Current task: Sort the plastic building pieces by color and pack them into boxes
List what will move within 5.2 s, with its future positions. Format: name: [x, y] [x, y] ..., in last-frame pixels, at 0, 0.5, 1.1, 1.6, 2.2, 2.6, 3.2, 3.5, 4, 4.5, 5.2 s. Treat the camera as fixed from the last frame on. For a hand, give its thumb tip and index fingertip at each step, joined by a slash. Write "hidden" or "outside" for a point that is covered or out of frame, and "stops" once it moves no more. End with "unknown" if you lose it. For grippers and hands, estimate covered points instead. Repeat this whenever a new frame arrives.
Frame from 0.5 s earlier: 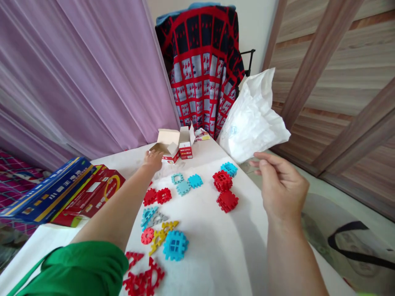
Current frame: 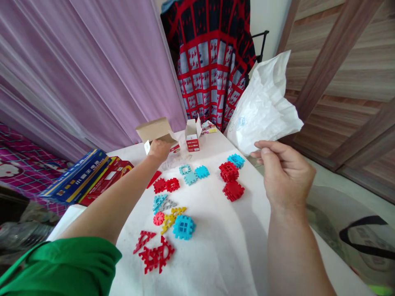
shallow open cardboard box: [158, 138] [76, 213] outside outside outside [73, 273] [70, 278] [46, 289] [47, 280] [70, 268] [52, 294]
bunch of red triangular pieces: [157, 257] [157, 257] [157, 257] [157, 257] [157, 257] [157, 257] [157, 257] [157, 257] [157, 257] [157, 253] [159, 248]
left hand: [171, 154]/[168, 148] [133, 209]/[127, 201] [98, 268]/[107, 254] [81, 289]/[86, 264] [106, 272]/[90, 242] [110, 269]/[94, 244] [114, 275]/[110, 256] [108, 278]/[114, 260] [83, 285]/[89, 272] [93, 282]/[92, 267] [94, 280]/[91, 264]
right hand: [264, 148]/[257, 144] [259, 152]/[251, 144] [210, 181]/[202, 172] [126, 230]/[119, 220] [124, 207]/[129, 207] [140, 195]/[139, 194] [135, 204]/[137, 201] [156, 208]/[160, 199] [172, 256]/[167, 250] [166, 267]/[164, 254] [164, 262]/[160, 254]

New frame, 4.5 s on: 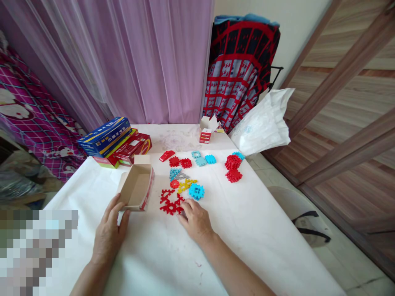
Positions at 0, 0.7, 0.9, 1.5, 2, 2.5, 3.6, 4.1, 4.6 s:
blue square window piece: [196, 192] [196, 192] [196, 192] [196, 192] [198, 192] [196, 191] [208, 188] stops
right hand: [180, 215]/[178, 207] [179, 212]/[175, 207] [178, 214]/[175, 206] [181, 213]/[176, 203] [197, 200]/[202, 184] [196, 197]/[195, 183] [203, 192]/[208, 180] stops

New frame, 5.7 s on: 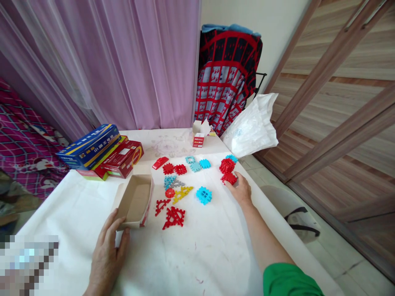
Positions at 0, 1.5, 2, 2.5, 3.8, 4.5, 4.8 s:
blue square window piece: [204, 195] [204, 195] [204, 195] [204, 195] [157, 184] [142, 192] [142, 192]
right hand: [226, 181]/[233, 172] [228, 182]/[233, 176] [225, 183]/[231, 175] [225, 185]/[229, 176] [153, 193]/[155, 179] [196, 178]/[193, 174] [205, 168]/[206, 162]

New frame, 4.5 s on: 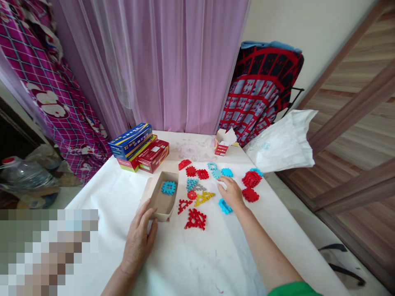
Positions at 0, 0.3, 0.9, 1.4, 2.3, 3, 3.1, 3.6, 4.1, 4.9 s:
blue square frame piece: [225, 206] [225, 206] [225, 206] [225, 206] [225, 205] [226, 202] [222, 199] [176, 180] [169, 185] [169, 185]
solid blue square piece: [227, 173] [226, 172] [226, 171] [188, 180] [166, 202] stops
right hand: [219, 184]/[216, 180] [229, 176]/[229, 170] [226, 175]/[230, 169] [191, 188]/[187, 173] [228, 201]/[223, 193] [225, 208]/[225, 196] [219, 205]/[219, 192] [175, 189]/[172, 172] [186, 178]/[182, 169] [216, 176]/[221, 170]

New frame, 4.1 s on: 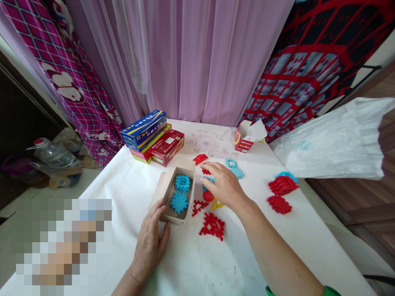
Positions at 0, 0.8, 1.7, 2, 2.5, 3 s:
solid pale blue square piece: [237, 172] [236, 172] [177, 202] stops
right hand: [203, 178]/[199, 167] [235, 176]/[241, 169] [187, 198]/[184, 179] [231, 174]/[228, 171] [226, 165]/[233, 158] [224, 176]/[225, 162]

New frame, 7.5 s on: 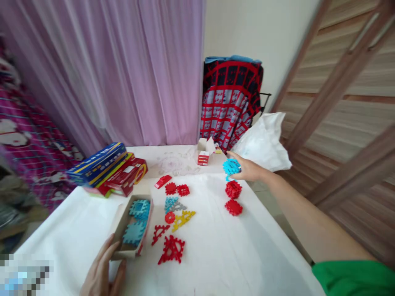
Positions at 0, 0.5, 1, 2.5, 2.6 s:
shallow open cardboard box: [133, 226] [129, 232] [126, 233] [128, 230] [128, 229]
stack of blue pieces: [231, 168] [134, 210] [139, 209] [133, 211] [133, 211]
right hand: [229, 177]/[224, 153] [136, 226]/[128, 187] [136, 227]/[135, 190] [170, 197]/[168, 197] [182, 189]/[180, 189]

